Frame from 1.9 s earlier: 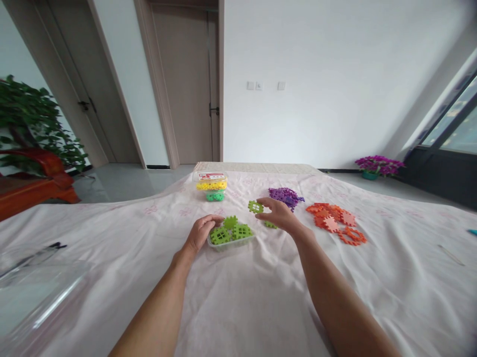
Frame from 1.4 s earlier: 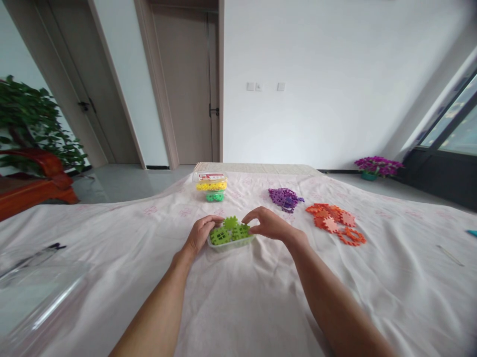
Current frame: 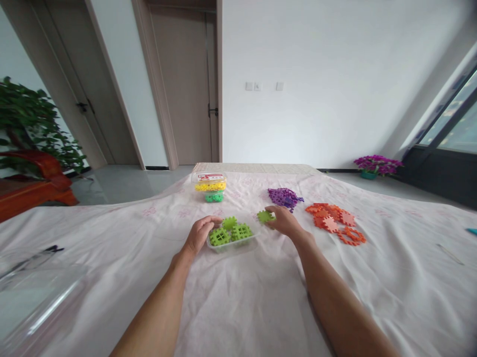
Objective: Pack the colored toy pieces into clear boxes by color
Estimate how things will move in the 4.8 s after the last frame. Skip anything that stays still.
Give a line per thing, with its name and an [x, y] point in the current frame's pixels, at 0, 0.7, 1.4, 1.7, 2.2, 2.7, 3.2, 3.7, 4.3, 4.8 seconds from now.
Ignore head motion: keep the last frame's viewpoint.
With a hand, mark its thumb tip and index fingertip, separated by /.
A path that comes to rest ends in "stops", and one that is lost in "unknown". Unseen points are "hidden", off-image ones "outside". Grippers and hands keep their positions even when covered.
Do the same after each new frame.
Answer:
green gear toy piece: [265, 216] [237, 215] [234, 216] [232, 224] [232, 224] [232, 224] [232, 224] hidden hidden hidden
green square toy piece: hidden [275, 223] [275, 223] [275, 223] [274, 222] [273, 221] [256, 206] [230, 225] hidden hidden
left hand: [214, 224]/[222, 222] [215, 224]/[222, 221] [215, 223]/[222, 221] [214, 224]/[221, 220] [214, 224]/[222, 220] [214, 224]/[221, 221] [214, 222]/[219, 214] [208, 215]/[215, 211] [187, 226]/[167, 218] [200, 235]/[181, 216]
right hand: [268, 222]/[265, 210] [253, 223]/[231, 213] [241, 217]/[230, 211] [240, 218]/[230, 213] [250, 211]/[243, 207] [271, 227]/[273, 214] [257, 214]/[257, 197] [233, 230]/[220, 215] [260, 218]/[255, 211] [261, 220]/[254, 213]

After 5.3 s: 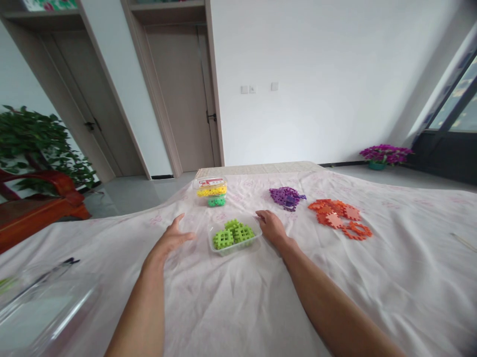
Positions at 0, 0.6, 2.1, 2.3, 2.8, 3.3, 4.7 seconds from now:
clear box of light green pieces: [234, 237] [234, 237] [234, 237] [234, 237] [234, 237] [232, 239] [225, 231]
clear plastic lid: [206, 232] [236, 231] [228, 217] [230, 214] [232, 232] [232, 234] [225, 227]
right hand: [263, 221]/[256, 215] [254, 213]/[249, 214] [252, 208]/[251, 211] [260, 199]/[253, 203] [253, 221]/[250, 216] [252, 225]/[254, 228] [253, 220]/[251, 221]

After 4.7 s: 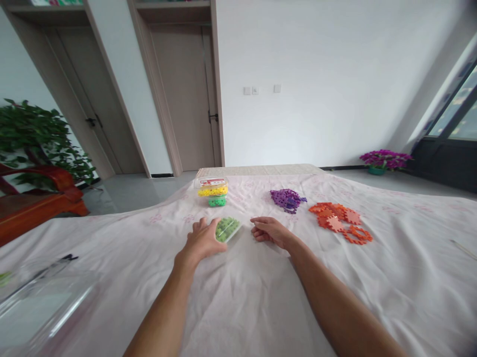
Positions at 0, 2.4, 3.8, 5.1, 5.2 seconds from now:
clear box of light green pieces: [226, 231] [189, 220] stops
clear plastic lid: [226, 227] [188, 216] stops
clear plastic box: [44, 313] hidden [242, 251] stops
empty clear box with lid: [42, 302] hidden [239, 240] stops
right hand: [254, 222]/[252, 222] [261, 254]/[257, 243] [282, 250]/[273, 235] [284, 258]/[272, 246] [284, 258]/[272, 247]

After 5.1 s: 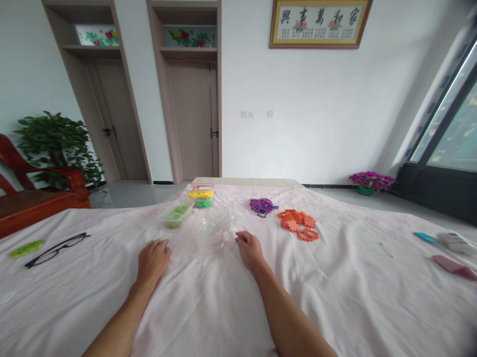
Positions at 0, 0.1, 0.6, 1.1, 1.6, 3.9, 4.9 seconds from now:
left hand: [167, 248]/[169, 242] [166, 248]/[169, 242] [165, 247]/[168, 241] [165, 247]/[168, 241] [165, 247]/[168, 241] [199, 225]/[201, 221] unknown

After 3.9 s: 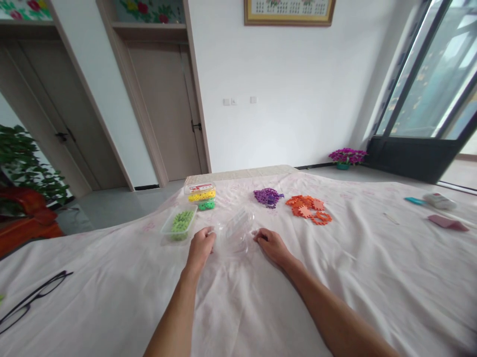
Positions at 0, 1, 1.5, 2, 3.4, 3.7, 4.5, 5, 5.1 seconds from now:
clear plastic box: [236, 238] [234, 240] [233, 241] [234, 240] [230, 240] [225, 237] stops
empty clear box with lid: [233, 228] hidden hidden hidden [153, 255] stops
clear lid with red label: hidden hidden hidden hidden [278, 180] [276, 182] [258, 203] [271, 194] [273, 198]
pile of purple toy pieces: [268, 197] [268, 197] [268, 197] [268, 197] [268, 197] [268, 197] [262, 216] [264, 225] [264, 225]
right hand: [260, 241]/[255, 241] [260, 241]/[252, 239] [260, 241]/[252, 238] [260, 241]/[252, 238] [288, 187]/[284, 183] [285, 188]/[280, 184] [272, 201]/[268, 204] [283, 198]/[277, 196] [283, 200]/[277, 201]

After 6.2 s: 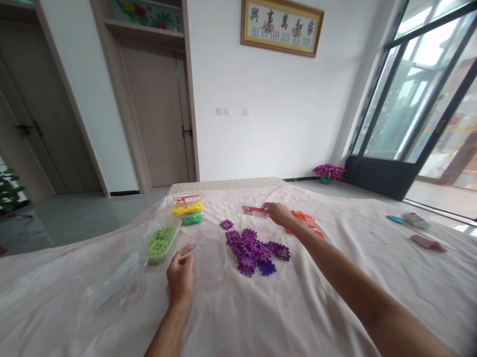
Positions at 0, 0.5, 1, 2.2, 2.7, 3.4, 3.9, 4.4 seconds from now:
clear plastic box: [209, 263] [209, 263] [209, 263] [209, 263] [213, 275] [211, 272] [209, 273] [204, 267]
clear lid with red label: [255, 211] [237, 222] [267, 221] [257, 234] stops
pile of purple toy pieces: [253, 251] [252, 251] [258, 288] stops
purple square toy piece: hidden hidden [239, 257] [240, 258] [237, 237] [234, 233] [208, 267] [200, 262]
left hand: [193, 258]/[191, 247] [192, 256]/[191, 247] [197, 257]/[197, 250] [197, 254]/[195, 242] [200, 267]/[201, 244] [205, 255]/[202, 242] [199, 254]/[198, 243] [190, 256]/[190, 239]
right hand: [269, 213]/[262, 211] [251, 219]/[245, 222] [287, 225]/[279, 225] [246, 252]/[243, 248] [244, 236]/[244, 238] [241, 230]/[240, 233] [219, 264]/[215, 265] [246, 239]/[240, 237]

